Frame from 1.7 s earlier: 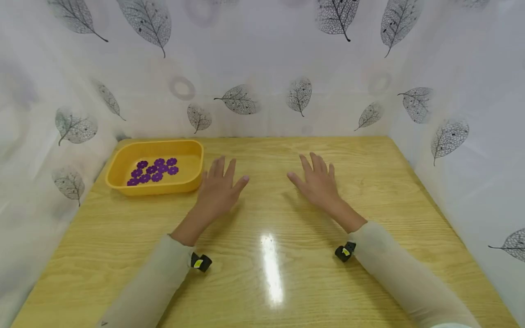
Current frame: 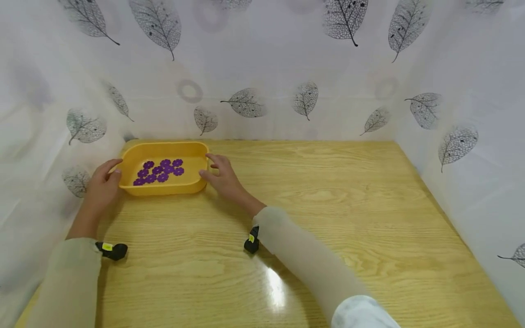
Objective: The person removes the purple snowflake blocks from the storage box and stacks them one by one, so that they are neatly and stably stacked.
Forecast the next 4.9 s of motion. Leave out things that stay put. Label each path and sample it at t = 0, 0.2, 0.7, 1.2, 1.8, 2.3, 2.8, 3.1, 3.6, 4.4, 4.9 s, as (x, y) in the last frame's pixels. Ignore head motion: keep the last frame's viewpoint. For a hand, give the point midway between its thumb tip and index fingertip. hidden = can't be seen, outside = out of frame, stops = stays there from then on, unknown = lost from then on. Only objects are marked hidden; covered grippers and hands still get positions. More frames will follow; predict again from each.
yellow plastic storage box: (163, 169) (163, 169) (162, 167) (164, 169) (177, 172) (196, 175) (220, 177) (232, 178) (246, 182) (257, 185) (257, 185)
left hand: (118, 162) (117, 162) (114, 162) (115, 163) (130, 169) (150, 173) (175, 176) (188, 176) (202, 180) (212, 182) (214, 181)
right hand: (202, 162) (199, 163) (200, 165) (203, 165) (217, 168) (237, 171) (260, 174) (273, 176) (287, 181) (299, 186) (299, 187)

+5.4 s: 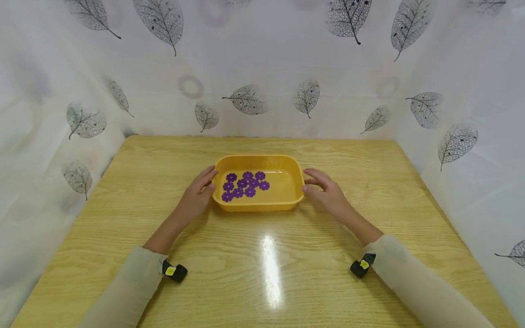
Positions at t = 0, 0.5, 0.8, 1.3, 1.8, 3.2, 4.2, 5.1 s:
right hand: (303, 179) (292, 165) (274, 167) (263, 171) (263, 178) (262, 187) stops

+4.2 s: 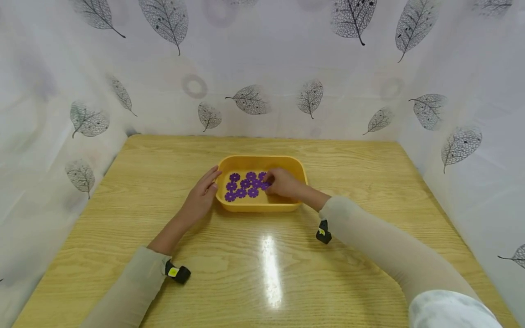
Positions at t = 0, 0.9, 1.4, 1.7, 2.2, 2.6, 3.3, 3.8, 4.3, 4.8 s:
purple snowflake block: (266, 185) (265, 184) (263, 182) (263, 180) (261, 178) (260, 178) (276, 169) (315, 170) (322, 185) (320, 190)
right hand: (264, 187) (262, 187) (261, 185) (259, 182) (259, 181) (259, 181) (275, 169) (313, 170) (320, 185) (319, 190)

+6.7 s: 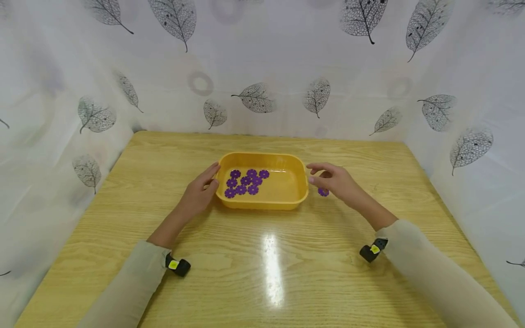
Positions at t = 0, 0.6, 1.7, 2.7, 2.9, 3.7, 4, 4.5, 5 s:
right hand: (308, 173) (271, 171) (255, 178) (255, 183) stops

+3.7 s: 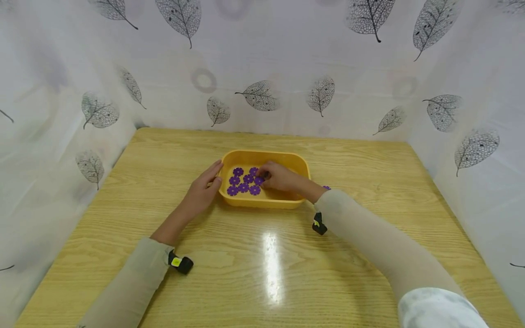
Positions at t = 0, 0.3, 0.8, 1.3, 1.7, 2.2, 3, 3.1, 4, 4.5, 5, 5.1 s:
purple snowflake block: (259, 180) (259, 180) (259, 180) (259, 180) (259, 181) (259, 179) (261, 172) (263, 172) (300, 172) (330, 175) (337, 185) (336, 186)
right hand: (258, 181) (257, 181) (257, 181) (257, 182) (257, 182) (256, 180) (259, 174) (261, 173) (299, 172) (328, 177) (336, 185) (336, 186)

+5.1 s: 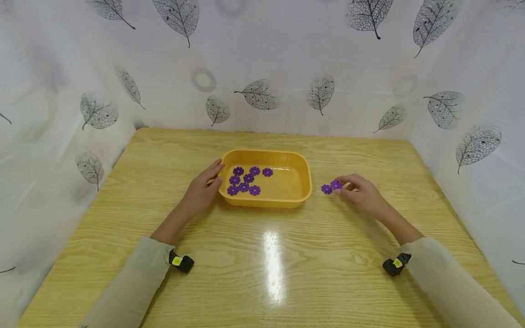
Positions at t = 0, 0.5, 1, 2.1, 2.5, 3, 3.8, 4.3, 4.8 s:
right hand: (336, 185) (330, 187) (328, 188) (326, 189) (326, 189) (327, 188) (328, 187) (333, 172) (318, 159)

